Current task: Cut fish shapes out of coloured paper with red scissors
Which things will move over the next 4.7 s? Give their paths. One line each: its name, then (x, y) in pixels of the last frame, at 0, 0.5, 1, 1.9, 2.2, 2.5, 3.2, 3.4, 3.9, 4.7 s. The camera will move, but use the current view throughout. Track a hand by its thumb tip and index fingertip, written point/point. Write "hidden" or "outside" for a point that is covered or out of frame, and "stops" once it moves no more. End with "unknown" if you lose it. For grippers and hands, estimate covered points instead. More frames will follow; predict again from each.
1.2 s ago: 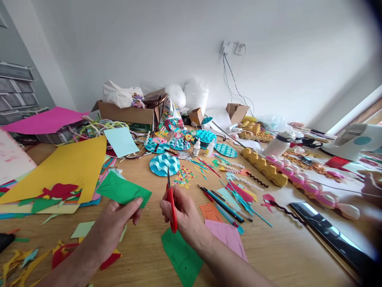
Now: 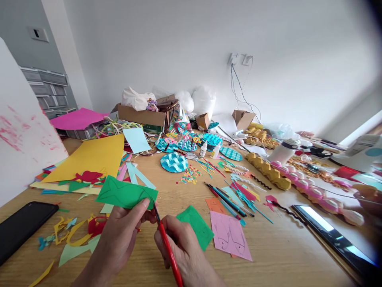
red-handled scissors: (167, 243) (169, 242) (171, 241) (175, 242) (175, 243) (174, 243) (175, 245) (175, 245) (174, 248) (174, 251)
green paper strip with fish drawing: (127, 195) (131, 194) (135, 194) (141, 196) (141, 196) (142, 197) (143, 200) (143, 201) (144, 203) (146, 205)
left hand: (155, 202)/(151, 205) (159, 201)/(157, 205) (160, 203)/(158, 209) (165, 205)/(162, 213) (165, 206)/(163, 214) (163, 204)/(159, 210) (161, 208)/(157, 218) (162, 208)/(158, 219) (159, 209)/(156, 216) (162, 211)/(161, 211)
right hand: (151, 227)/(163, 248) (153, 227)/(166, 249) (157, 228)/(167, 250) (161, 229)/(171, 250) (161, 230)/(172, 252) (160, 232)/(172, 253) (162, 235)/(174, 256) (163, 236)/(175, 257) (160, 238)/(173, 259) (163, 242)/(178, 259)

